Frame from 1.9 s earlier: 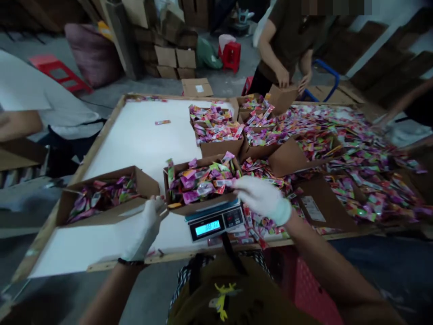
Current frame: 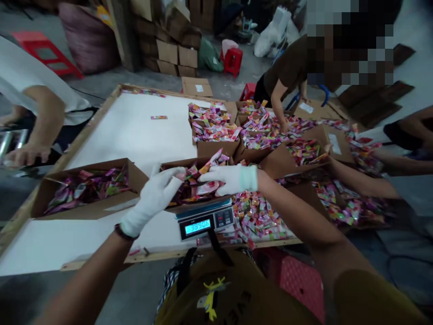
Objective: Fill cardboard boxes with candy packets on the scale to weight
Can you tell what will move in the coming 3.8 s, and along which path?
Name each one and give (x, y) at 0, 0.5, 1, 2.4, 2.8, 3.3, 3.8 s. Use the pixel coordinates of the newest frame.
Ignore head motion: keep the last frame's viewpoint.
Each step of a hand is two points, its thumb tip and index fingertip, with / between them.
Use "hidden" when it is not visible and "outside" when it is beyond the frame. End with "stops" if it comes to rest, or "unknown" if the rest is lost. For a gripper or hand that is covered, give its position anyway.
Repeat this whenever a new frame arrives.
handful of colorful candy packets: hidden (247, 207) hidden (200, 179) hidden hidden hidden
red and white candy packets: hidden hidden hidden hidden (192, 193) (237, 162) hidden
left hand: (184, 176)/(188, 173) (120, 210)/(126, 203) (142, 211)/(144, 206) (198, 198)/(187, 189) (192, 197)/(189, 205) (222, 181)/(217, 186) (150, 160)/(154, 159)
right hand: (215, 193)/(200, 181) (238, 222)/(242, 202) unknown

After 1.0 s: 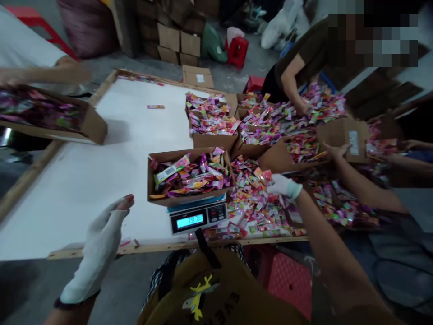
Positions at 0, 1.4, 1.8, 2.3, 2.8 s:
red and white candy packets: hidden hidden (181, 186) (225, 155) hidden
left hand: (128, 203)/(132, 197) (185, 193)/(175, 182) (181, 191)/(178, 199) (207, 176)/(203, 181) (131, 149)/(138, 149)

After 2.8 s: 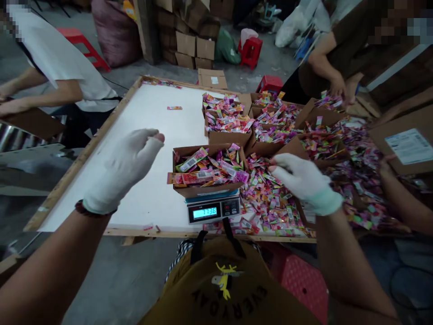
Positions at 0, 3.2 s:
left hand: (164, 139)/(167, 140) (186, 155)/(190, 152)
right hand: (270, 168)/(269, 164) (213, 172)/(206, 148)

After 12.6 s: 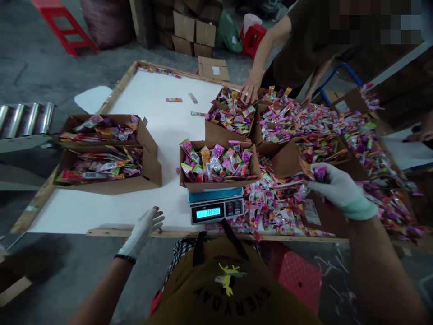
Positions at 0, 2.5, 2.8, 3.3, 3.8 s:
open cardboard box of candy: (108, 169) (111, 136) (110, 141) stops
small bunch of pink candy packets: hidden hidden hidden (234, 147) (279, 154)
left hand: (157, 209)/(158, 209) (146, 127)/(158, 137) (184, 147)/(184, 146) (189, 166)/(192, 159) (191, 165)/(193, 159)
right hand: (306, 182)/(308, 173) (249, 167)/(245, 158) (211, 160)/(206, 148) (226, 147)/(224, 147) (266, 151)/(267, 152)

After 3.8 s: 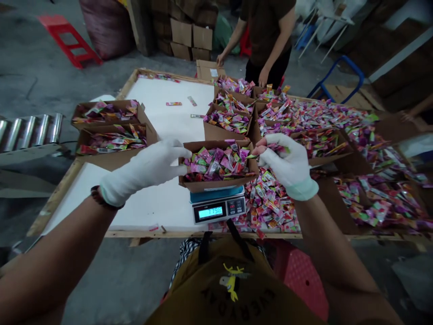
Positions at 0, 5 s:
left hand: (188, 164)/(191, 159) (147, 196)/(156, 196)
right hand: (257, 146)/(260, 148) (218, 162)/(213, 161)

